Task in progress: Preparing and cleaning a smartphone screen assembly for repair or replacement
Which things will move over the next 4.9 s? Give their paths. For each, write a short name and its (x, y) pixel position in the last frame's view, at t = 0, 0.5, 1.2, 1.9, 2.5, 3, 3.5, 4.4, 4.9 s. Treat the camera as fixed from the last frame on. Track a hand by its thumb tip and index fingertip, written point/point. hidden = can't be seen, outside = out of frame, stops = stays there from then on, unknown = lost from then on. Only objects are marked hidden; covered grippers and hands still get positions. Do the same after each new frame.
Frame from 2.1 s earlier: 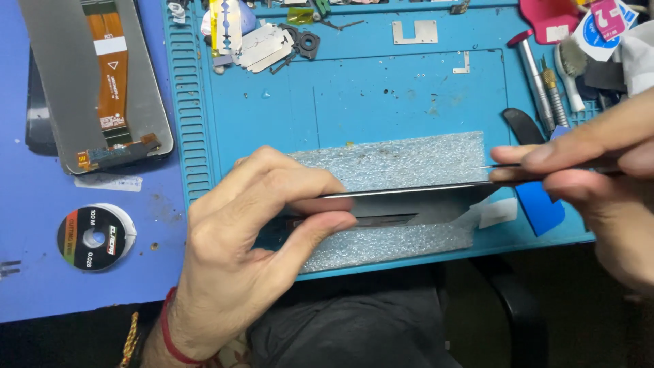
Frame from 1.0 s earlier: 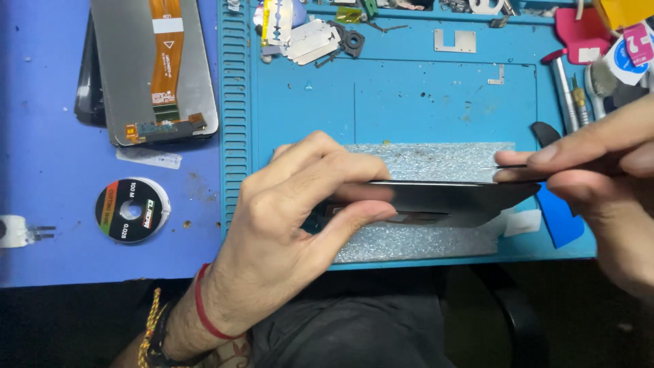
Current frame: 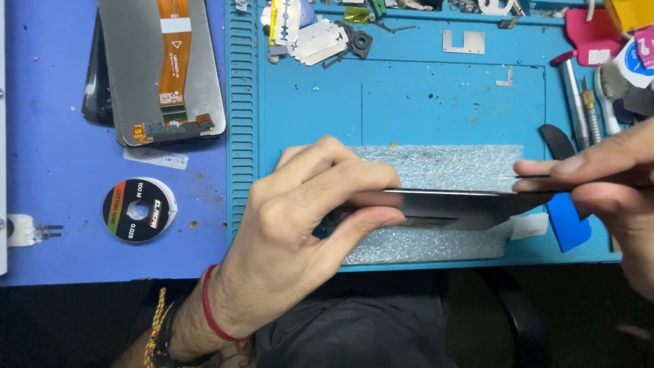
black fine-tipped tweezers: (588, 179) (589, 180) (543, 173) (593, 174) (561, 179) (587, 190) (578, 194) (569, 189) (520, 186)
right hand: (584, 174)/(564, 162) (563, 177)/(543, 161) (535, 167)/(572, 133) (572, 169)/(558, 156) (566, 173)/(552, 173) (591, 183)/(582, 185) (612, 205)/(591, 198) (587, 173)/(547, 181) (505, 199)/(558, 180)

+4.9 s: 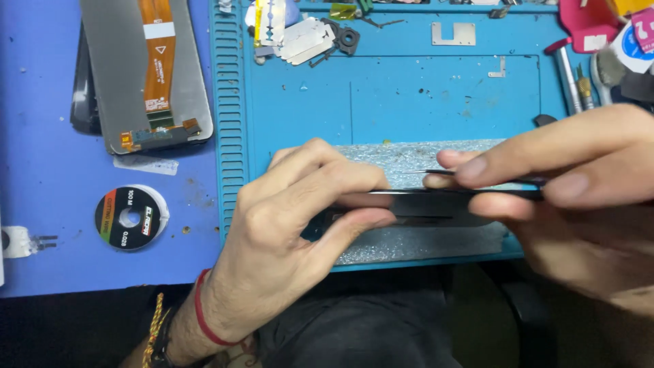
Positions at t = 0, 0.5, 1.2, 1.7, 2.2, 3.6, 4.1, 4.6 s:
smartphone screen assembly with orange flex cable: (425, 209) (416, 195) (412, 202) (398, 204) (394, 203) (396, 206) (392, 207) (389, 209)
black fine-tipped tweezers: (511, 184) (597, 160) (582, 173) (530, 167) (534, 162) (484, 171) (464, 174) (468, 173)
left hand: (393, 209)/(381, 191) (381, 197)/(347, 145) (379, 204)/(347, 179) (374, 208)/(339, 183) stops
right hand: (497, 197)/(548, 177) (603, 168)/(562, 138) (593, 168)/(568, 170) (545, 156)/(528, 159) (546, 151)/(527, 155) (470, 180)/(499, 160) (453, 183)/(481, 167) (448, 181)/(470, 165)

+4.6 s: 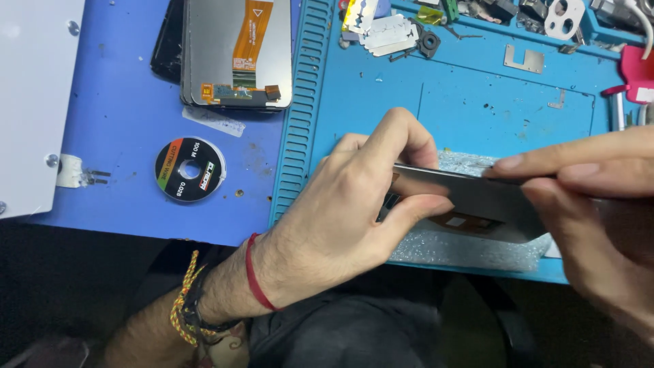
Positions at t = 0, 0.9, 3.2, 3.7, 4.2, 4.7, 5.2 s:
smartphone screen assembly with orange flex cable: (468, 202) (472, 202) (470, 209) (482, 206) (505, 234) (496, 227) (511, 222)
black fine-tipped tweezers: (554, 181) (536, 180) hidden hidden hidden (634, 335) outside
left hand: (445, 203)/(425, 169) (449, 203)/(423, 169) (448, 208)/(413, 168) (450, 208)/(421, 172) (461, 226)/(447, 194) (457, 218)/(445, 185) (472, 214)/(456, 180)

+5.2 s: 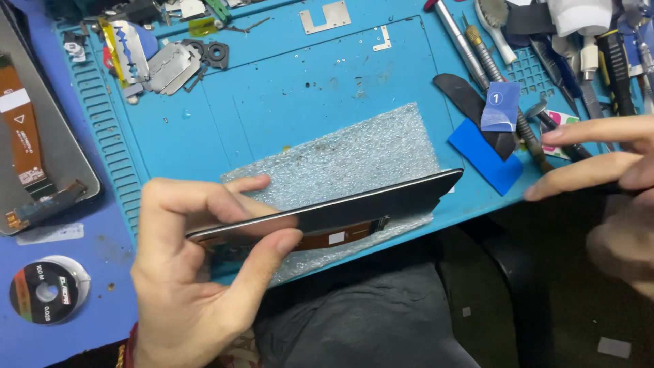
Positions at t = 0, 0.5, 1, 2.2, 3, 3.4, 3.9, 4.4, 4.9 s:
smartphone screen assembly with orange flex cable: (327, 220) (333, 212) (323, 217) (277, 242) (280, 243) (275, 243) (280, 242) (280, 246) (277, 246)
black fine-tipped tweezers: (568, 230) (605, 199) hidden (397, 167) (363, 168) (338, 170) (345, 166) (334, 175) (317, 182)
left hand: (288, 229)/(231, 215) (300, 226)/(249, 205) (271, 234)/(254, 202) (263, 247)/(235, 233) (265, 246)/(235, 233) (261, 246)/(235, 232) (266, 245)/(238, 228) (267, 247)/(244, 235) (263, 249)/(247, 245)
right hand: (595, 197)/(565, 221) (566, 213)/(545, 202) (548, 132)/(534, 89) (381, 176)/(385, 159) (354, 183)/(358, 151) (333, 187)/(343, 156) (339, 182)/(344, 148) (322, 191)/(333, 163) (305, 195)/(314, 166)

